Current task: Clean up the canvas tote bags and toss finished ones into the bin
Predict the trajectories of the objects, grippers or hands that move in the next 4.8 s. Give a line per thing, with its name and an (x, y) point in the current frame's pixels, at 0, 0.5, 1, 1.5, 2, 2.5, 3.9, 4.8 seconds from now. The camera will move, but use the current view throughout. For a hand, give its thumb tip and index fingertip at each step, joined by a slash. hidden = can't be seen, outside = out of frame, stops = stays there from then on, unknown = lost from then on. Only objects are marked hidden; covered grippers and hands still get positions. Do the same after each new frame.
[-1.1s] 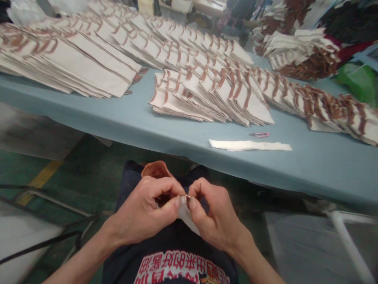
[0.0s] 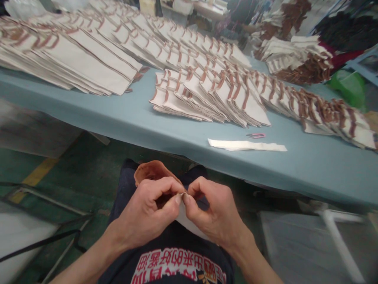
cream canvas tote bag with brown lining: (182, 211) (177, 201) (173, 204) (178, 210) (177, 211) (178, 216) (165, 219) (169, 226)
left hand: (176, 196)/(183, 206) (182, 197)/(182, 205) (174, 195)/(175, 207) (167, 190)/(168, 198) (165, 196)/(166, 205) (167, 196)/(163, 207) (159, 204)/(155, 218) (160, 208)/(151, 220)
right hand: (188, 195)/(191, 205) (188, 195)/(192, 208) (183, 196)/(186, 211) (181, 190)/(174, 183) (173, 195)/(169, 203) (180, 190)/(178, 197) (165, 201)/(161, 203) (169, 196)/(169, 201)

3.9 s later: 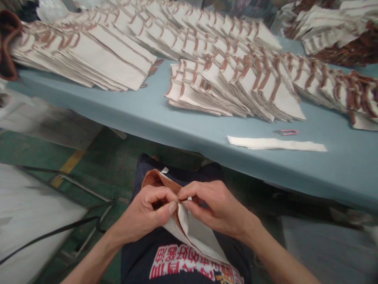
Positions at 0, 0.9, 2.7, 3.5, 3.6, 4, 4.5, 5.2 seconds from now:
cream canvas tote bag with brown lining: (184, 221) (188, 228) (216, 187) (210, 176) (211, 177) (213, 175) (217, 182) (217, 182)
white fabric strap: (276, 144) (276, 144) (276, 144) (276, 144) (269, 139) (267, 140) (269, 139) (271, 139)
left hand: (177, 204)/(174, 217) (179, 209)/(170, 220) (220, 167)/(216, 183) (210, 160)/(208, 174) (211, 160)/(208, 174) (208, 150)/(212, 150) (224, 152)/(228, 138) (223, 153)/(227, 136)
right hand: (184, 202)/(180, 204) (187, 197)/(187, 202) (224, 172)/(220, 181) (228, 140)/(233, 141) (231, 139)/(231, 142) (235, 135)/(232, 143) stops

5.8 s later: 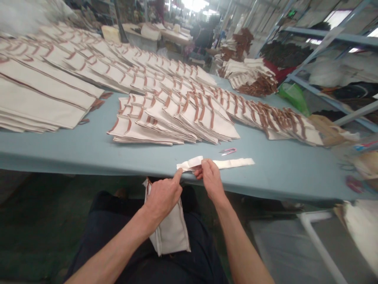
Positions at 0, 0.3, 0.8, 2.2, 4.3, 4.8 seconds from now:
cream canvas tote bag with brown lining: (169, 222) (177, 221) (180, 221) (181, 222) (195, 274) (201, 283)
white fabric strap: (215, 164) (217, 164) (213, 161) (233, 158) (207, 268) outside
left hand: (175, 185)/(180, 170) (178, 183)/(179, 165) (182, 185)/(183, 166) (187, 183)/(190, 164) (218, 253)/(225, 269) unknown
right hand: (201, 160)/(197, 168) (201, 159)/(198, 167) (215, 158)/(210, 166) (264, 138)/(258, 138) (221, 265)/(207, 253) outside/(211, 283)

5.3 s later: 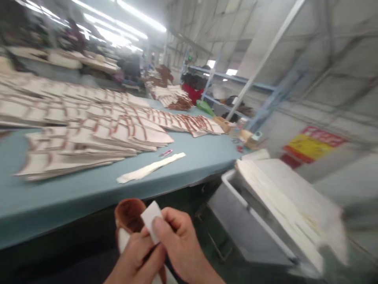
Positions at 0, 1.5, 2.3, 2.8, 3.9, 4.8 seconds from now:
cream canvas tote bag with brown lining: (133, 235) outside outside outside outside outside
white fabric strap: (152, 219) outside (67, 269) (59, 277) (54, 260) (62, 279)
left hand: (167, 245)/(172, 256) outside outside outside (39, 270)/(49, 273) outside
right hand: (148, 222)/(146, 243) outside (53, 272)/(76, 276) (50, 276)/(73, 278) (44, 263)/(62, 264) (51, 259)/(66, 267)

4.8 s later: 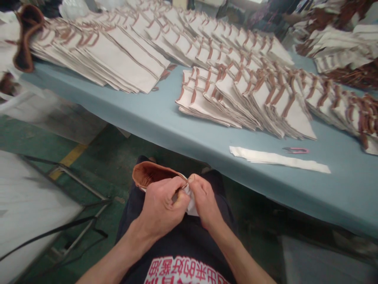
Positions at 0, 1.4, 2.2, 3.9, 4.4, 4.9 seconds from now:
cream canvas tote bag with brown lining: (174, 189) (182, 202) (187, 202) hidden (187, 223) (188, 220)
white fabric strap: (191, 201) (185, 243) (190, 258) hidden hidden hidden
left hand: (178, 191)/(184, 198) (175, 197)/(195, 199) (192, 210)/(169, 225) unknown
right hand: (187, 179)/(191, 192) (189, 197)/(191, 200) (196, 213)/(198, 224) unknown

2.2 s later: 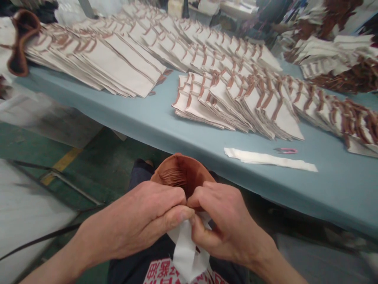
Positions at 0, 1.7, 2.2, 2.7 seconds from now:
cream canvas tote bag with brown lining: (184, 201) hidden (185, 222) (186, 219)

